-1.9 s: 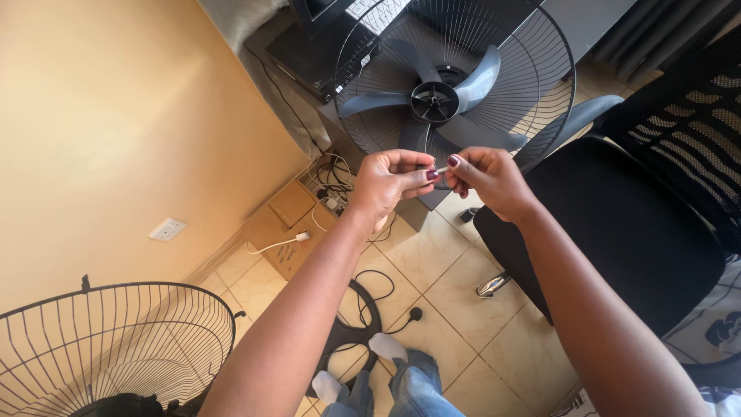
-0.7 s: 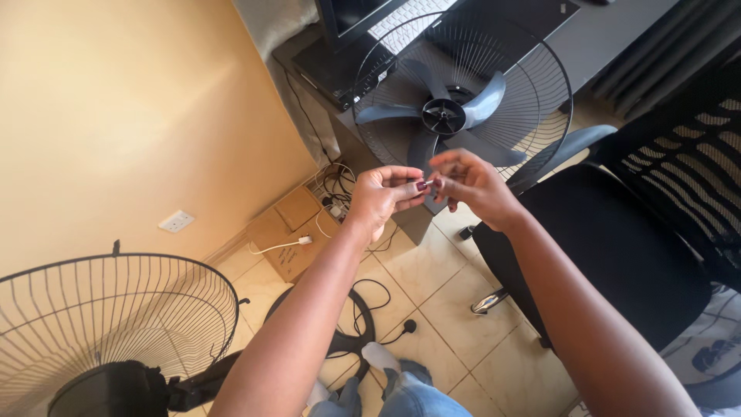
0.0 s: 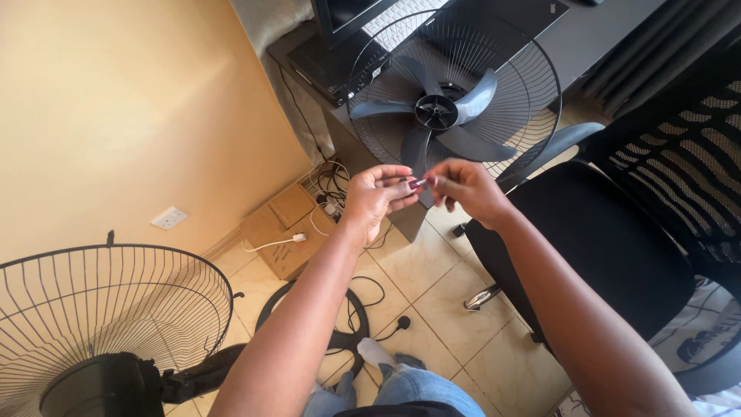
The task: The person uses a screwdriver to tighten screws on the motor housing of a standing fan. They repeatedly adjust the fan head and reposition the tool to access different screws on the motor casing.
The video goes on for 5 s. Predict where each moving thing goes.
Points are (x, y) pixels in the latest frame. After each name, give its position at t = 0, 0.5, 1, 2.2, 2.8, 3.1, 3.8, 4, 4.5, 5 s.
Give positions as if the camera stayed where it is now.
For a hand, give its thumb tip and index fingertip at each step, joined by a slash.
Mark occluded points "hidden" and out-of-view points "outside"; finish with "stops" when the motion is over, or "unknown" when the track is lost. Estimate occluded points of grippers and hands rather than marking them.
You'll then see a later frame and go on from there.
black standing fan with rear wire guard: (104, 385) (104, 385) (104, 385) (104, 385) (104, 385) outside outside outside outside outside
small silver screw: (420, 182) (423, 182) (458, 148) (318, 259) hidden hidden hidden hidden hidden hidden
left hand: (411, 183)/(410, 173) (413, 184)/(411, 173) (394, 196)/(386, 186) (263, 304)/(261, 286) outside outside outside outside outside/(169, 407) outside/(141, 409)
right hand: (434, 175)/(429, 182) (434, 181)/(430, 177) (467, 153)/(465, 151) (324, 246)/(320, 242) (186, 401)/(184, 395) outside/(167, 391) outside/(183, 397) outside/(185, 399) outside/(191, 400) (191, 416)/(188, 399)

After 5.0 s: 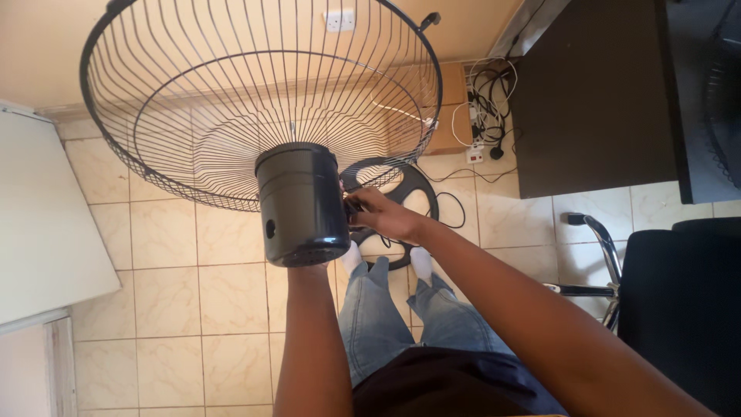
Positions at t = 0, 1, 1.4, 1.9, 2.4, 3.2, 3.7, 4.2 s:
black standing fan with rear wire guard: (302, 200) (307, 211) (305, 210) (297, 214) (296, 207) (308, 211) (316, 214) (307, 210)
left hand: (290, 200)/(317, 181) (273, 191)/(300, 171) (266, 190)/(294, 169) (265, 190)/(295, 169) (271, 188)/(303, 168) (261, 191)/(295, 168) stops
right hand: (349, 220)/(343, 203) (353, 222)/(354, 202) (355, 216)/(348, 202) (362, 215)/(368, 201) (349, 229)/(342, 226) (359, 212)/(356, 235) (361, 209)/(351, 230) (356, 213)/(343, 214)

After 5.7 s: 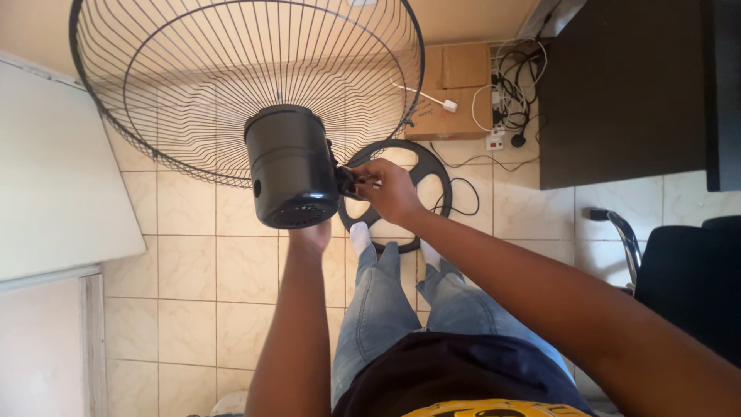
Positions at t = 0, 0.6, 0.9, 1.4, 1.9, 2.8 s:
black standing fan with rear wire guard: (291, 164) (286, 161) (280, 156) (283, 150) (293, 149) (301, 159)
left hand: (308, 190)/(310, 179) (355, 177)/(347, 175) (350, 167)/(340, 175) (349, 164)/(342, 172) (351, 190)/(338, 190) (353, 212)/(329, 206)
right hand: (357, 190)/(354, 173) (357, 187)/(351, 171) (355, 186)/(350, 168) (357, 191)/(350, 170) (362, 221)/(356, 188) (368, 234)/(362, 195)

